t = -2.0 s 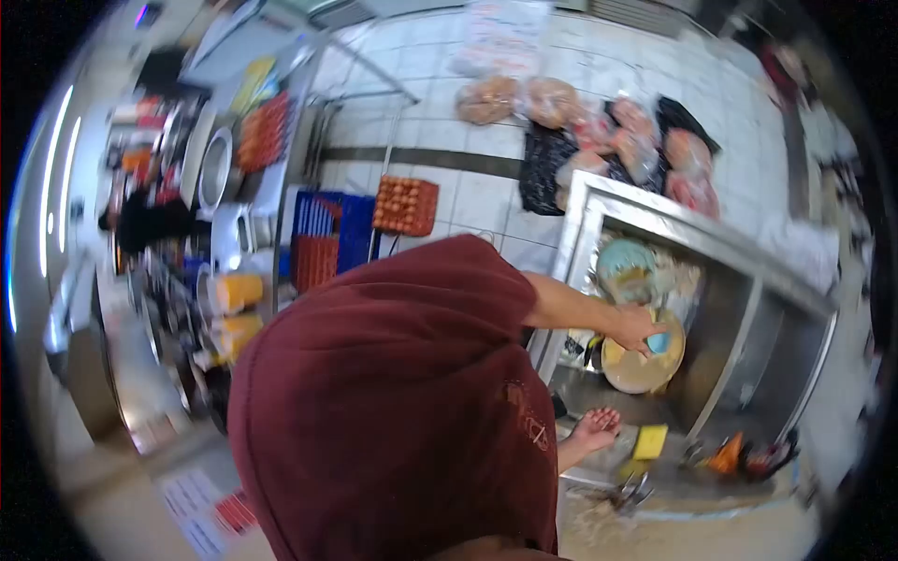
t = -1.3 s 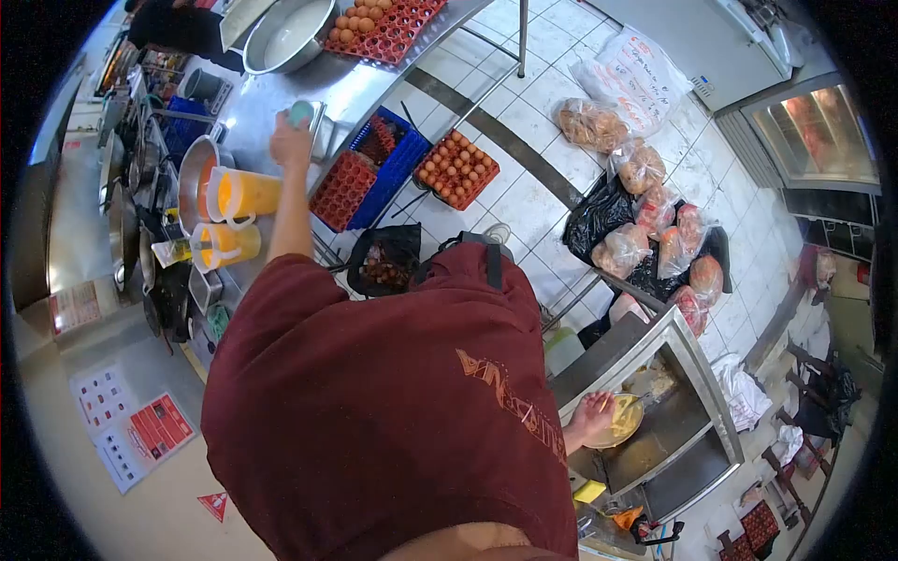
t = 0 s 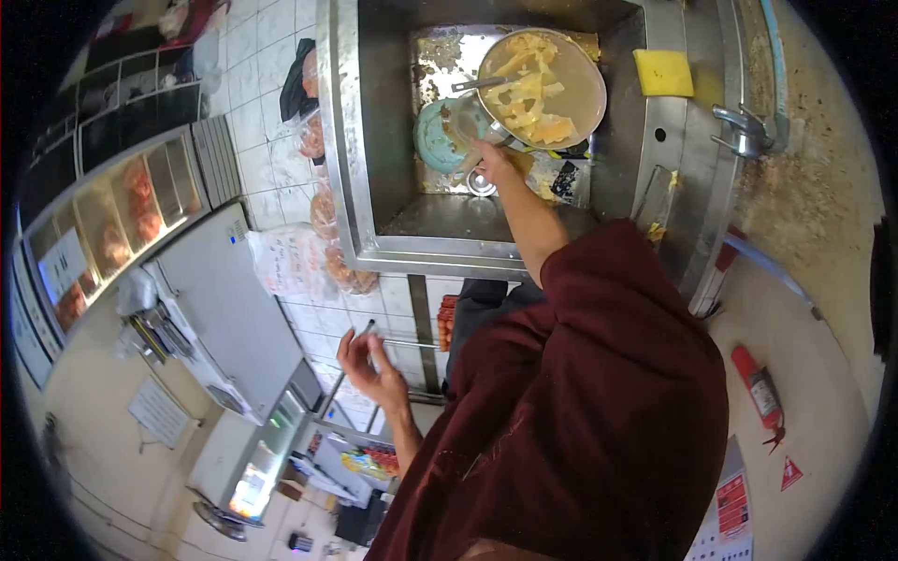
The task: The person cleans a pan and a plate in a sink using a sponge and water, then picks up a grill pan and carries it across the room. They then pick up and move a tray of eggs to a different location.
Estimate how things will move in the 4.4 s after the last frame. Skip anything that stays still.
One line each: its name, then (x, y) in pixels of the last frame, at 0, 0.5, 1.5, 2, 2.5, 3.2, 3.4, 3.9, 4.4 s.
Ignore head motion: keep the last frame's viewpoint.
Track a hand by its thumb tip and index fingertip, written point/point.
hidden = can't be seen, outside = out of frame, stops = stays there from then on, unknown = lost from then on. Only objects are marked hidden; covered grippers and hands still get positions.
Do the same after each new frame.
beige frying pan: (540, 90) (544, 83) (519, 158) (604, 87) (535, 143) (531, 131) (530, 129) (539, 140) (543, 152)
grey slotted spatula: (491, 81) (511, 65) (433, 120) (369, 117) (351, 131) (389, 167) (331, 177) (363, 115) (411, 109)
left hand: (377, 335)/(357, 326) (496, 91)/(487, 80) (442, 155)/(456, 166) (405, 179)/(419, 186) (383, 230)/(393, 231) (388, 235)/(408, 268) (370, 227)/(380, 263) (374, 209)/(369, 211) (409, 218)/(399, 196)
right hand: (471, 138)/(476, 143) (492, 147)/(492, 155) (579, 332)/(594, 323) (619, 331)/(636, 321) (560, 294)/(557, 301) (550, 264)/(550, 281) (531, 218)/(534, 242) (523, 191)/(523, 210) (536, 234)/(546, 263)

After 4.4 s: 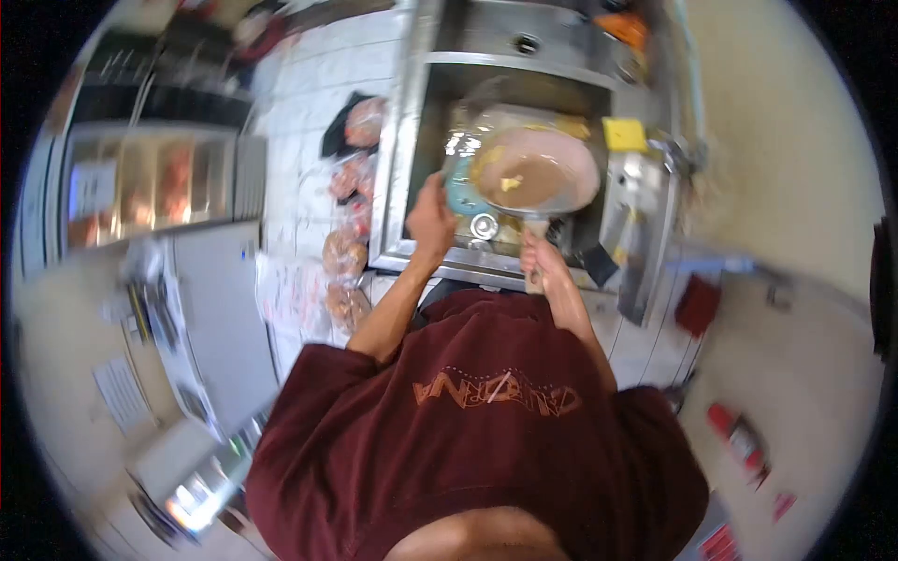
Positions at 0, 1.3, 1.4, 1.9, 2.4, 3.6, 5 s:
beige frying pan: (535, 173) (355, 341) (346, 354) (350, 427) (430, 509) (398, 412) (469, 198)
grey slotted spatula: (463, 126) (343, 435) (382, 466) (569, 516) (576, 534) hidden hidden
left hand: (445, 196)/(443, 179) (372, 427)/(379, 423) (402, 451)/(411, 444) (570, 496)/(572, 484) (578, 521)/(586, 523) (452, 471)/(456, 457) (484, 299)/(483, 307)
right hand: (527, 226)/(534, 246) (358, 348)/(375, 346) (351, 360)/(370, 355) (364, 420)/(386, 418) (438, 506)/(450, 502) (462, 428)/(476, 432) (395, 230)/(398, 212)

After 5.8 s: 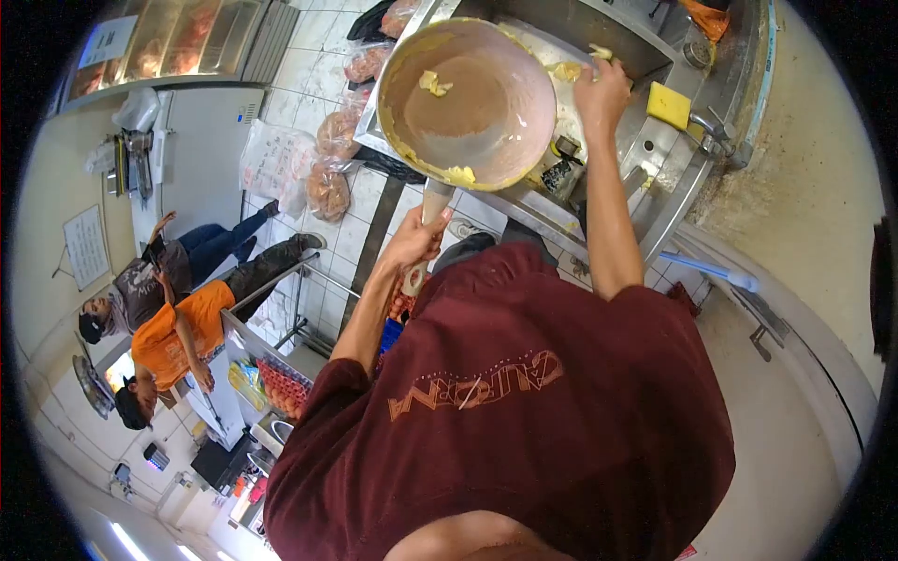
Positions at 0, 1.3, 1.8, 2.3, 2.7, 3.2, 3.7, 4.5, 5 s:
beige frying pan: (467, 105) (493, 121) (480, 125) (467, 115) (475, 121) (476, 122) (487, 127) (501, 125) (491, 124)
left hand: (451, 210)/(442, 221) (472, 228)/(467, 233) stops
right hand: (578, 65)/(587, 56) (493, 141)/(497, 136) (591, 95)/(594, 94) (460, 188)/(467, 188) (469, 147)/(466, 149) (476, 144)/(478, 132) (433, 156)/(434, 155) (526, 124)/(534, 124) (449, 168)/(449, 164)

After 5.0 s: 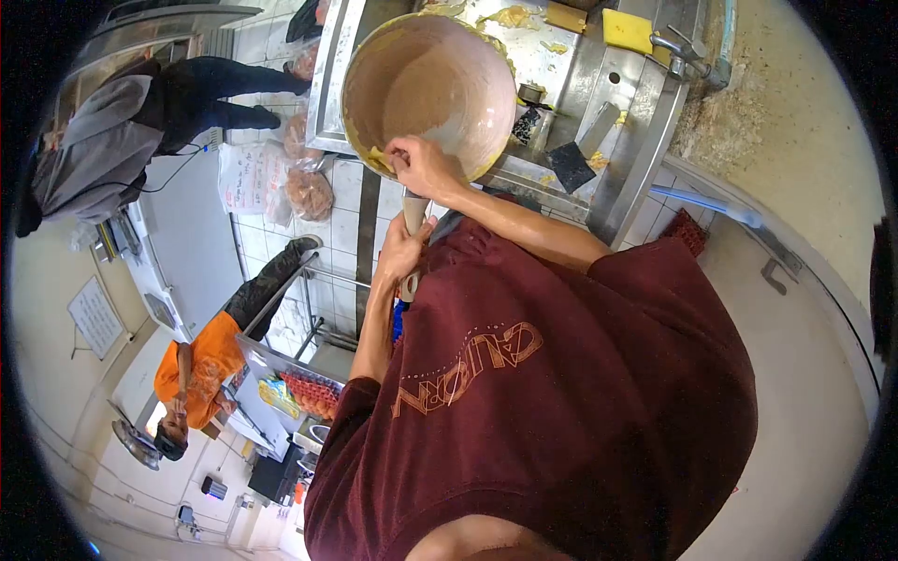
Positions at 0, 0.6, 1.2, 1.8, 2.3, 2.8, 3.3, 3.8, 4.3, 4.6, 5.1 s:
beige frying pan: (428, 98) (408, 118) (405, 115) (411, 120) (412, 120) (412, 113) (417, 110) (419, 96) (413, 100) stops
yellow-green and black dish brush: (533, 104) (533, 104) (516, 89) (518, 48) (404, 172) (348, 133) (357, 131) (360, 91) (356, 97) (349, 114) (362, 65)
left hand: (435, 219)/(431, 220) (421, 233)/(419, 238) (428, 223)/(421, 230) (397, 203)/(415, 226) (404, 203)/(400, 193) (409, 197)/(405, 192) (419, 192)/(412, 185) (427, 181)/(426, 174) (418, 179)/(412, 177) (416, 184)/(413, 180) (414, 191)/(410, 183)
right hand: (392, 159)/(392, 154) (540, 54)/(551, 59) (519, 91)/(525, 93) (527, 63)/(533, 65) (418, 169)/(421, 171) (382, 151)/(378, 153) (381, 124)/(379, 129) (387, 97)/(386, 99) (379, 104)/(374, 107) (369, 114)/(370, 121) (372, 89)/(368, 90)

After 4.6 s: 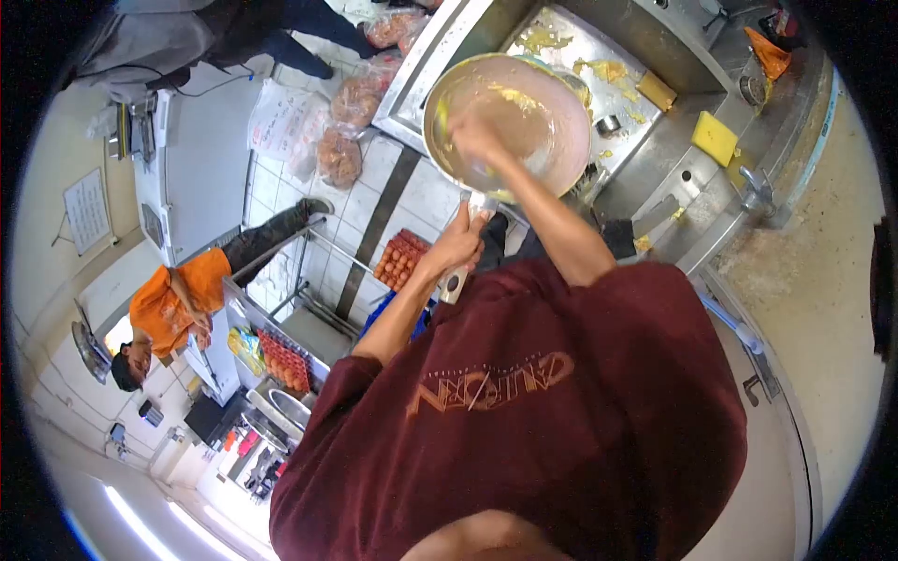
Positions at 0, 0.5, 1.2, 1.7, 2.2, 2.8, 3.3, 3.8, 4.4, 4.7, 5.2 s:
beige frying pan: (507, 129) (510, 134) (522, 147) (528, 150) (511, 140) (523, 151) (525, 149) (526, 150) (524, 144) (517, 136) (515, 133)
yellow-green and black dish brush: (446, 116) (489, 76) (516, 81) (565, 103) (479, 100) (434, 124) (464, 193) (476, 141) (478, 177) (523, 194) (509, 187)
left hand: (489, 215)/(481, 206) (484, 220)/(479, 208) (498, 231)/(495, 228) (507, 231)/(508, 224) (495, 228)/(493, 220) (497, 232)/(496, 224) (494, 227)/(491, 214) (497, 228)/(494, 220) (495, 220)/(491, 209) (489, 211)/(487, 203) (489, 210)/(488, 204)
right hand: (458, 120)/(454, 126) (475, 99)/(469, 97) (512, 96)/(516, 88) (537, 103)/(535, 101) (489, 115)/(482, 117) (453, 115)/(450, 109) (478, 191)/(477, 192) (482, 151)/(484, 154) (483, 163)/(485, 168) (525, 188)/(519, 185) (521, 184)/(518, 183)

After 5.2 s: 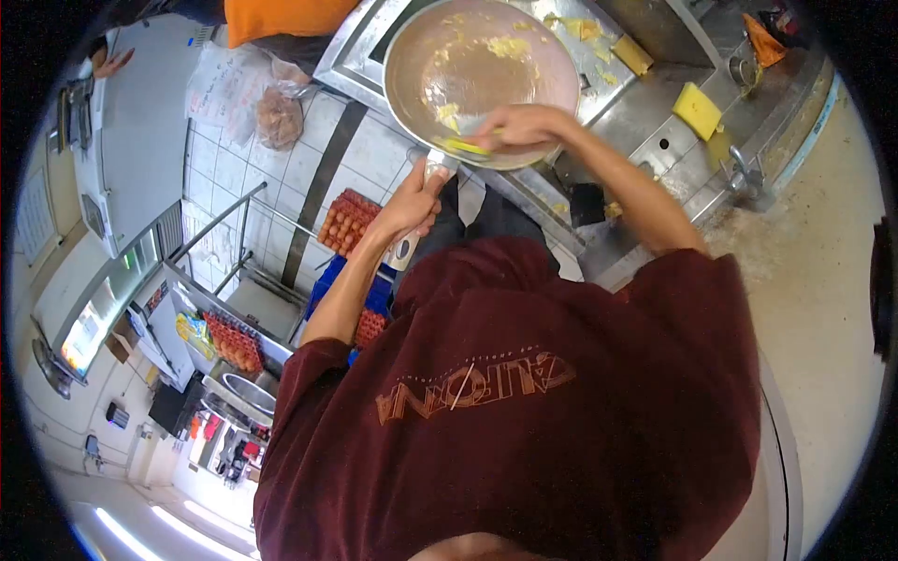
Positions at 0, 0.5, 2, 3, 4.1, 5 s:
beige frying pan: (481, 84) (497, 88) (499, 80) (558, 83) (606, 93) (697, 126)
yellow-green and black dish brush: (470, 146) (463, 135) (472, 23) (706, 71) (747, 101) (747, 101)
chrome faucet tap: (744, 173) (744, 173) (744, 173) (744, 173) (744, 173) (752, 189)
left hand: (448, 172)/(446, 164) (452, 168)/(450, 161) (476, 171)/(474, 169) (504, 165)/(498, 169) (546, 163)/(534, 163) (622, 168)/(612, 162)
right hand: (485, 142)/(480, 140) (491, 145)/(480, 140) (463, 31)/(464, 30) (685, 75)/(696, 77) (696, 139)/(692, 129) (730, 191)/(732, 198)

